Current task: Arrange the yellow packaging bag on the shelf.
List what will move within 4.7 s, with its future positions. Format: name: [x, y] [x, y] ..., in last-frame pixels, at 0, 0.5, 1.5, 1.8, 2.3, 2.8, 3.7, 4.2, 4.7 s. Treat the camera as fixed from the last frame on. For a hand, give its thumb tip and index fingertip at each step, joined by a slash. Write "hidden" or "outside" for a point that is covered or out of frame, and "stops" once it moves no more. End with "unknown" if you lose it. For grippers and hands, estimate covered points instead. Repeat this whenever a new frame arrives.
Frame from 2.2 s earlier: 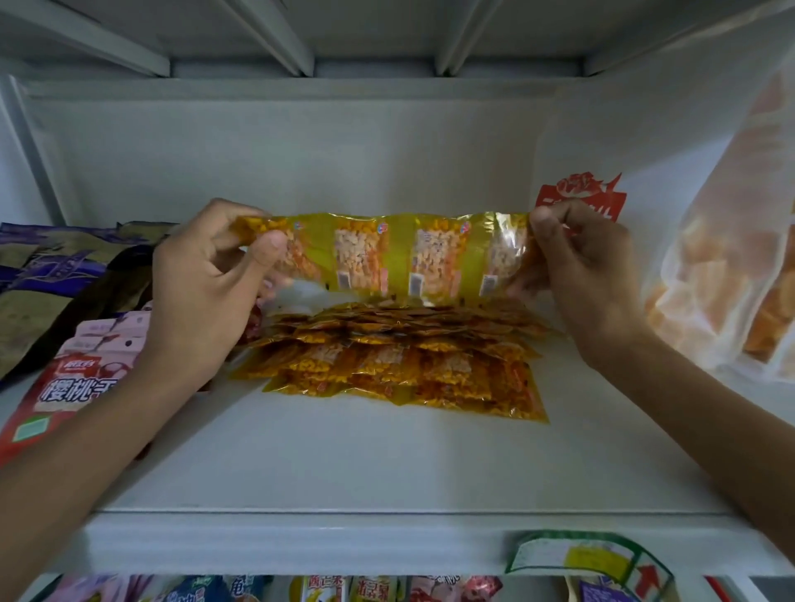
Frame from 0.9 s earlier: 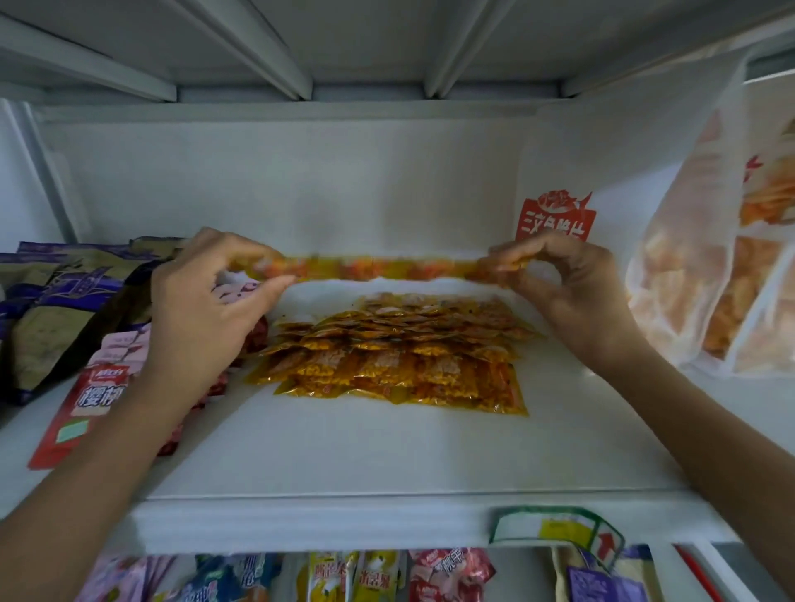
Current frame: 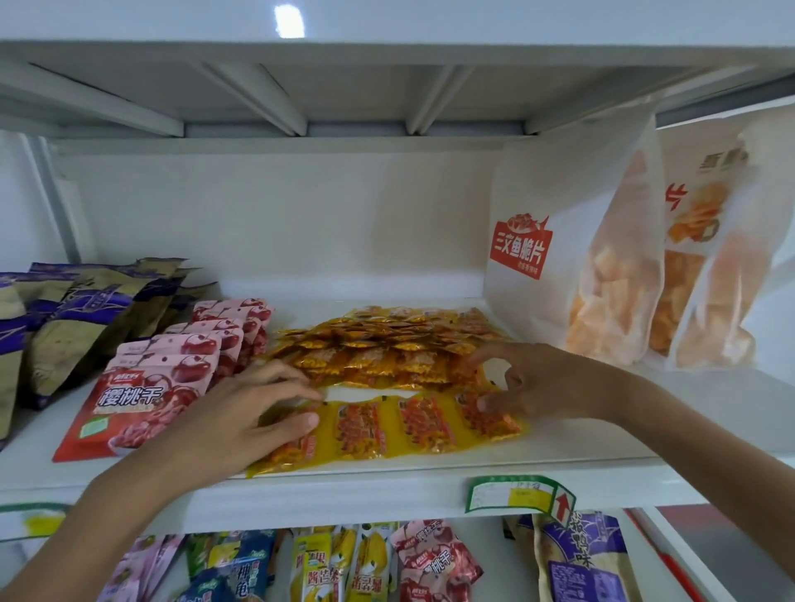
yellow four-pack snack strip: [390, 428] [394, 407] [394, 412] [394, 412] [394, 412] [394, 412] hidden hidden hidden
yellow three-pack snack strip: hidden hidden [431, 302] [434, 296] [391, 346] [379, 354] [392, 410] stops
left hand: [315, 418]/[331, 399] [319, 383]/[333, 373] [329, 387]/[330, 359] [352, 350]/[328, 296] [327, 334]/[330, 310] [310, 336]/[300, 312] [327, 430]/[345, 429] [291, 388]/[313, 356] [325, 397]/[338, 344]
right hand: [473, 398]/[463, 365] [473, 392]/[475, 373] [505, 255]/[501, 267] [492, 232]/[492, 253] [474, 307]/[467, 304] [453, 340]/[459, 344] [510, 391]/[455, 394] [480, 316]/[455, 307] [422, 330]/[416, 312]

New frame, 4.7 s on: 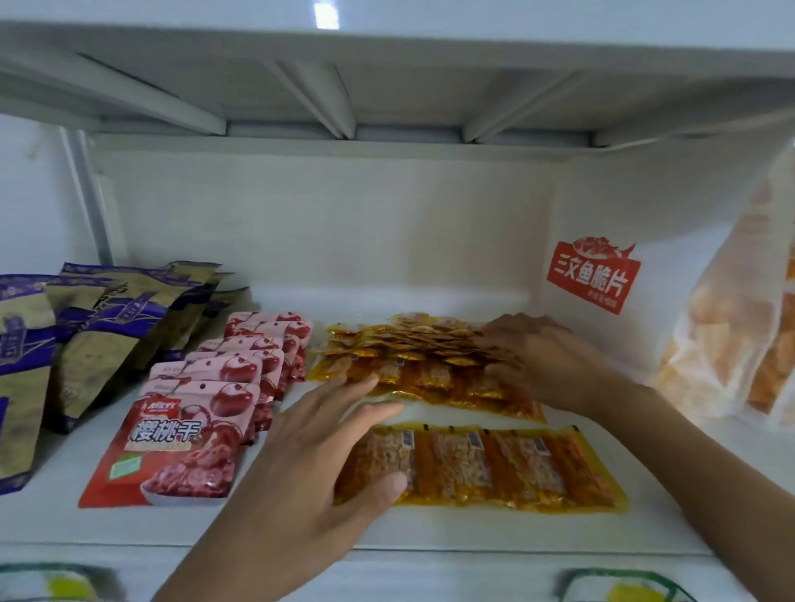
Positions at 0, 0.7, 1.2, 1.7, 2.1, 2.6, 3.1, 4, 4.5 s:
yellow four-pack snack strip: hidden hidden [438, 322] [442, 314] [441, 349] [472, 371] [463, 372] [449, 454] [464, 468]
left hand: [407, 470]/[410, 393] [411, 456]/[403, 391] [389, 355]/[385, 306] [353, 303]/[351, 293] [356, 326]/[354, 314] [399, 361]/[357, 344] [367, 368]/[365, 361] [332, 467]/[362, 446] [309, 447]/[369, 452]
right hand: [483, 366]/[474, 342] [504, 379]/[509, 364] [481, 263]/[486, 263] [537, 265]/[545, 272] [539, 348]/[529, 325] [569, 384]/[565, 367] [571, 404]/[576, 393] [602, 466]/[543, 432] [616, 472]/[548, 449]

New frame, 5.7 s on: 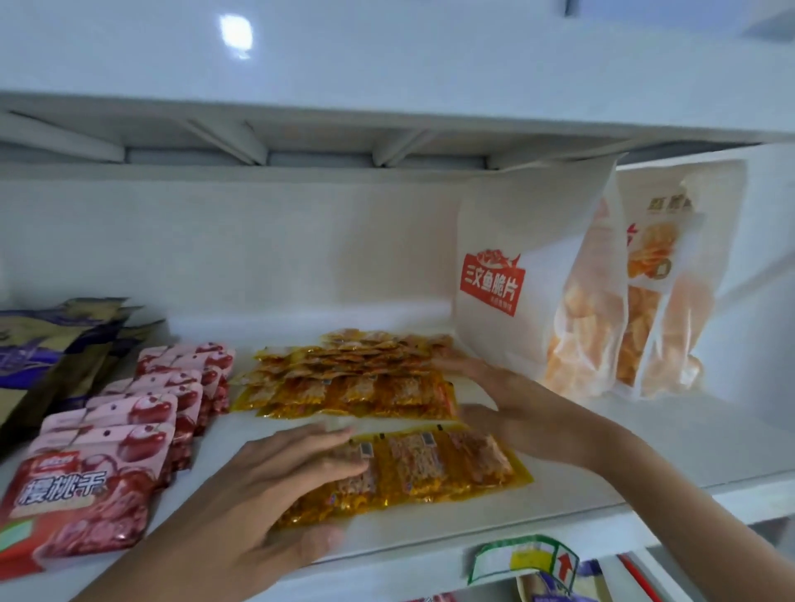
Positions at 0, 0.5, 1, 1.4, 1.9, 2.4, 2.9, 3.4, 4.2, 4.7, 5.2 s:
yellow three-pack snack strip: hidden hidden [386, 343] [384, 378] [364, 401] [386, 456] [389, 458] [387, 455] [387, 455] [387, 455] hidden
yellow four-pack snack strip: hidden hidden hidden hidden hidden hidden hidden hidden [351, 328] [377, 361] [387, 434]
right hand: [453, 406]/[427, 358] [394, 353]/[394, 353] [369, 294]/[364, 293] [401, 341]/[403, 333] [446, 393]/[442, 390] [506, 462]/[460, 441] [456, 446]/[429, 452] [403, 387]/[407, 389] [426, 272]/[411, 307] [463, 344]/[458, 337] [514, 443]/[476, 428]

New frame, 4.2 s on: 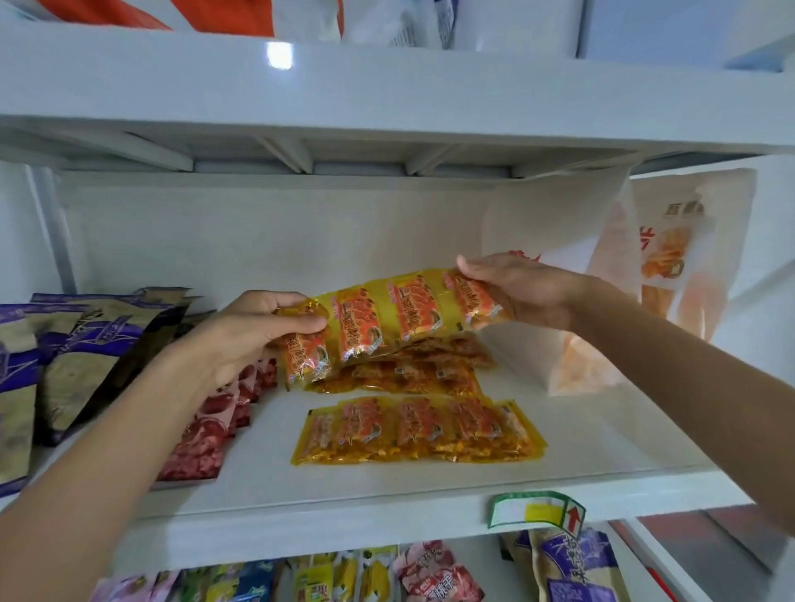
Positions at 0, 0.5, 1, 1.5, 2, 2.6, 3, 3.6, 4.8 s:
yellow four-pack snack strip: [388, 317] [410, 344] [418, 412] [424, 418] stops
yellow four-pack snack strip: hidden hidden hidden hidden hidden hidden hidden [417, 337] [417, 320]
left hand: [337, 330]/[331, 320] [341, 324]/[336, 312] [301, 426]/[351, 414] [345, 432]/[364, 431] [354, 452]/[369, 425] [353, 357]/[358, 330] [346, 360]/[355, 347] [356, 351]/[354, 327] [349, 311]/[342, 308]
right hand: [455, 266]/[441, 297] [486, 330]/[482, 324] [530, 417]/[497, 403] [517, 431]/[477, 410] [517, 424]/[481, 407] [500, 364]/[478, 351] [472, 352]/[474, 353] [466, 307]/[462, 313] [475, 284]/[474, 286]

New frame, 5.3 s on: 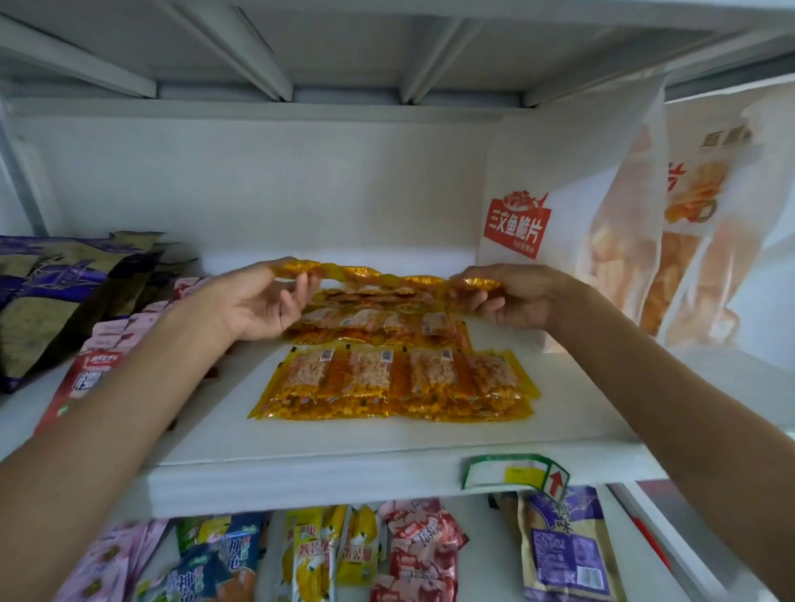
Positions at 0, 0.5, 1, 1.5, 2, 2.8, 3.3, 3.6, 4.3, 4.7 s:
yellow four-pack snack strip: [388, 279] [396, 330] [379, 365] [373, 369] stops
yellow three-pack snack strip: hidden hidden hidden hidden hidden hidden hidden [355, 284] [356, 249] [374, 320]
left hand: [311, 270]/[320, 279] [310, 305]/[316, 302] [302, 346]/[300, 326] [359, 379]/[382, 323] [358, 389]/[392, 349] [355, 393]/[386, 352] [366, 386]/[391, 352] [338, 336]/[354, 280] [322, 256]/[314, 224] [333, 292]/[319, 265]
right hand: [455, 282]/[454, 287] [471, 327]/[466, 300] [447, 343]/[455, 308] [446, 371]/[416, 340] [445, 383]/[419, 343] [385, 323]/[376, 303] [372, 322]/[371, 302] [376, 264]/[376, 259] [415, 204]/[408, 220] [432, 307]/[463, 338]

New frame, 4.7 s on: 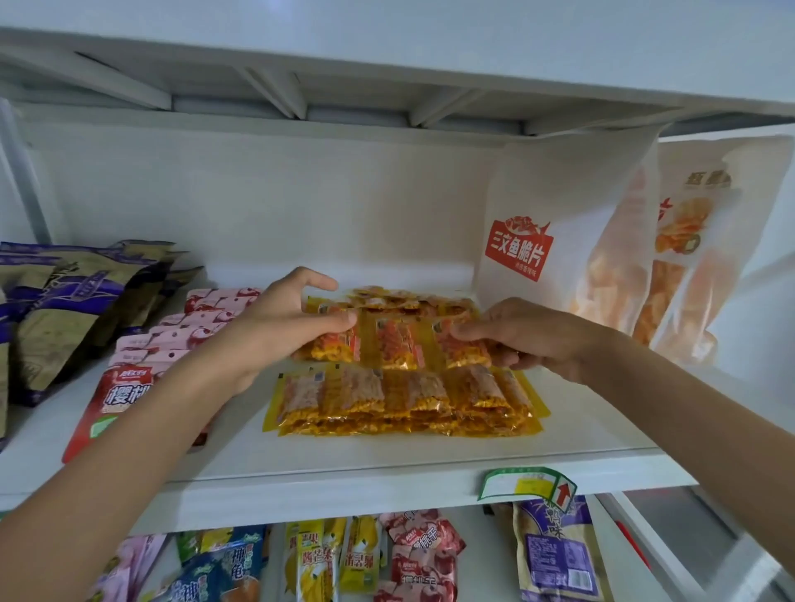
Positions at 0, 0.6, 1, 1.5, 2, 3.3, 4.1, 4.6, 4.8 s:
yellow three-pack snack strip: [396, 340] [400, 384] [407, 385] [400, 384] [400, 384] [400, 384] hidden hidden hidden
yellow four-pack snack strip: hidden hidden hidden hidden hidden [392, 301] [398, 380] [401, 385] [403, 389]
left hand: [358, 313]/[342, 286] [356, 339]/[322, 297] [378, 396]/[399, 374] [377, 403]/[399, 374] [374, 400]/[394, 373] [337, 282]/[332, 275] [335, 407]/[339, 384] [351, 394]/[372, 368] [353, 401]/[371, 372]
right hand: [449, 329]/[477, 358] [449, 361]/[457, 333] [446, 379]/[432, 374] [413, 350]/[419, 324] [407, 312]/[417, 305] [460, 298]/[470, 296] [506, 398]/[459, 370] [497, 408]/[464, 372] [501, 392]/[462, 384]

